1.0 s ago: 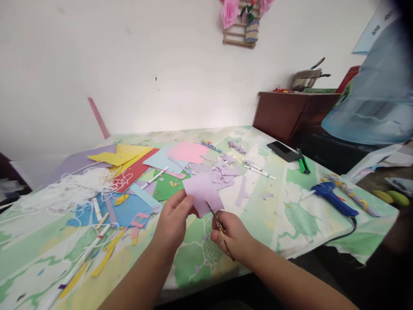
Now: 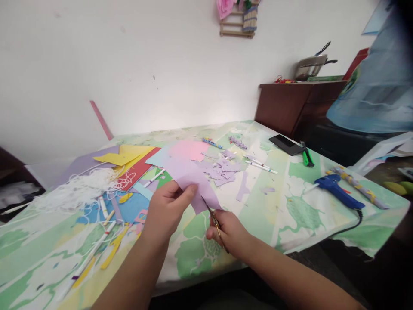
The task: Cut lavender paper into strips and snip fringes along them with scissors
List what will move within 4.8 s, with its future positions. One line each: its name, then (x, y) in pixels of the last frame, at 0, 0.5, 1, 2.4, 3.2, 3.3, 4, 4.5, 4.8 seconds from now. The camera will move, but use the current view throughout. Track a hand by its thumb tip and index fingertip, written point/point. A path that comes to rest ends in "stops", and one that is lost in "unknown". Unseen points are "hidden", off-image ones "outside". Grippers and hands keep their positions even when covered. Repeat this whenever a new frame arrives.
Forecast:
gold-handled scissors: (215, 222) (214, 220) (214, 219) (212, 233) (208, 230) (222, 226) (236, 156) (207, 190) (206, 193)
large lavender paper sheet: (192, 181) (193, 184) (188, 176) (189, 190) (181, 179) (183, 173) (211, 169) stops
small lavender paper strip: hidden hidden hidden hidden hidden (172, 216) (179, 194) (182, 197) (187, 198)
left hand: (194, 185)/(193, 186) (191, 185)/(191, 183) (194, 187)/(194, 185) (193, 210)/(198, 212) (183, 202)/(187, 204) (179, 197)/(185, 199) (182, 185)/(183, 188) (186, 187)/(189, 187) (191, 190)/(194, 189)

